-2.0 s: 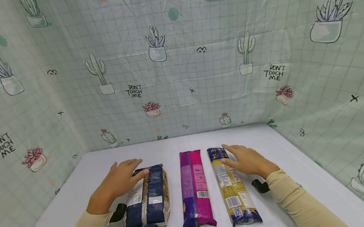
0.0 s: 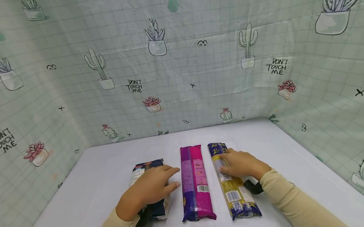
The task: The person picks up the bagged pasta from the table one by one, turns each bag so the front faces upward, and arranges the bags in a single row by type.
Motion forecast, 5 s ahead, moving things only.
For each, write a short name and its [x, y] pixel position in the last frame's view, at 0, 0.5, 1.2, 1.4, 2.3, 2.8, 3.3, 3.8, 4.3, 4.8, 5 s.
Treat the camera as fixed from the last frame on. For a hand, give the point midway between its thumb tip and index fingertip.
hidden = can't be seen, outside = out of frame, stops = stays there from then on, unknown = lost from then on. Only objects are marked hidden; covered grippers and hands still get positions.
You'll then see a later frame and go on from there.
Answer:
yellow and blue spaghetti bag: [231, 178] [231, 178] [232, 179] [234, 178] [222, 167] [224, 161] [227, 158] [224, 156] [218, 151] stops
left hand: [181, 176] [196, 174] [211, 163] [211, 163] [214, 169] [220, 167] [223, 167] [225, 165] [220, 162] stops
right hand: [219, 163] [217, 165] [220, 165] [223, 163] [221, 149] [226, 143] [230, 141] [228, 140] [225, 138] [221, 143] [221, 144]

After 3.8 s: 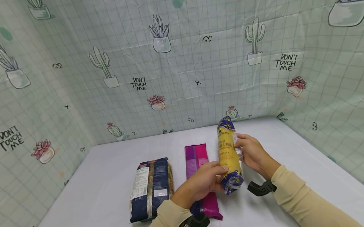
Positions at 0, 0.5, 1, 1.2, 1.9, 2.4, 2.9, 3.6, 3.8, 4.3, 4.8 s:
yellow and blue spaghetti bag: [230, 155] [223, 151] [224, 149] [226, 149] [229, 148] [231, 148] [230, 147] [229, 143] [230, 142] [233, 140] [233, 144]
left hand: [230, 165] [225, 161] [226, 160] [226, 160] [224, 157] [227, 154] [226, 152] [224, 150] [224, 151] [228, 153] [223, 153]
right hand: [234, 139] [230, 137] [226, 142] [227, 143] [230, 139] [234, 140] [234, 142] [234, 139] [236, 138] [241, 139] [241, 143]

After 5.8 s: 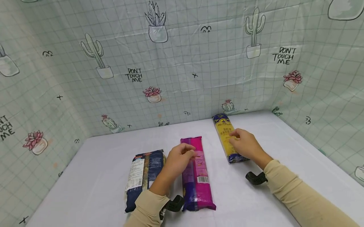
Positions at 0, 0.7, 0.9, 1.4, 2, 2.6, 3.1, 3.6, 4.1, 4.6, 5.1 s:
pink and purple spaghetti bag: [196, 172] [196, 172] [196, 172] [196, 172] [196, 170] [196, 170] [195, 170] [194, 166] [195, 163] stops
left hand: [196, 149] [193, 155] [194, 156] [195, 158] [196, 161] [195, 164] [192, 160] [189, 156] [190, 153] [193, 150] [197, 148]
right hand: [230, 136] [212, 151] [208, 155] [208, 154] [203, 152] [203, 154] [205, 157] [204, 156] [202, 154] [202, 152] [204, 150]

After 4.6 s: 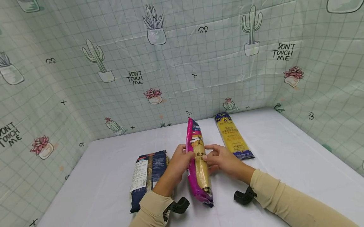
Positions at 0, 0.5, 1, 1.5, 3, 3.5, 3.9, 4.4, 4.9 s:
pink and purple spaghetti bag: [198, 161] [197, 160] [191, 157] [192, 156] [207, 144] stops
left hand: [194, 149] [199, 148] [190, 146] [191, 144] [204, 151] [203, 148] [203, 148] [204, 150] [200, 146]
right hand: [204, 151] [206, 149] [203, 152] [200, 162] [213, 146] [215, 143] stops

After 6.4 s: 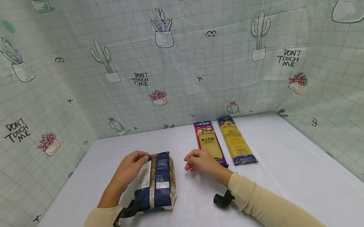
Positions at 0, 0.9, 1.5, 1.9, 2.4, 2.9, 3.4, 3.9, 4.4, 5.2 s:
navy Agnesi short pasta bag: [155, 181] [157, 178] [159, 174] [161, 172] [162, 169] [161, 165] [160, 161] [159, 160] [163, 159] [170, 152]
left hand: [150, 154] [155, 160] [162, 160] [163, 157] [163, 157] [157, 155] [153, 151] [153, 152] [156, 151] [164, 153]
right hand: [188, 159] [177, 164] [178, 161] [179, 158] [178, 154] [177, 156] [178, 158] [175, 158] [175, 154] [181, 148]

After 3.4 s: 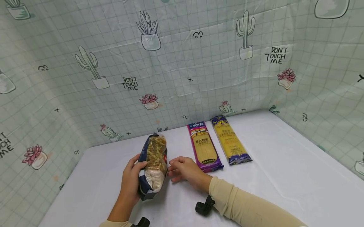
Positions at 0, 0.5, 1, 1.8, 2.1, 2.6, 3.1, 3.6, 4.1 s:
navy Agnesi short pasta bag: [153, 166] [153, 165] [156, 164] [163, 156] [161, 154] [160, 153] [161, 152] [166, 148] [166, 149]
left hand: [145, 156] [146, 157] [148, 156] [157, 158] [154, 155] [154, 154] [156, 152] [160, 148] [155, 150]
right hand: [172, 161] [169, 161] [169, 157] [174, 151] [176, 146] [174, 151] [176, 150] [180, 146] [179, 147]

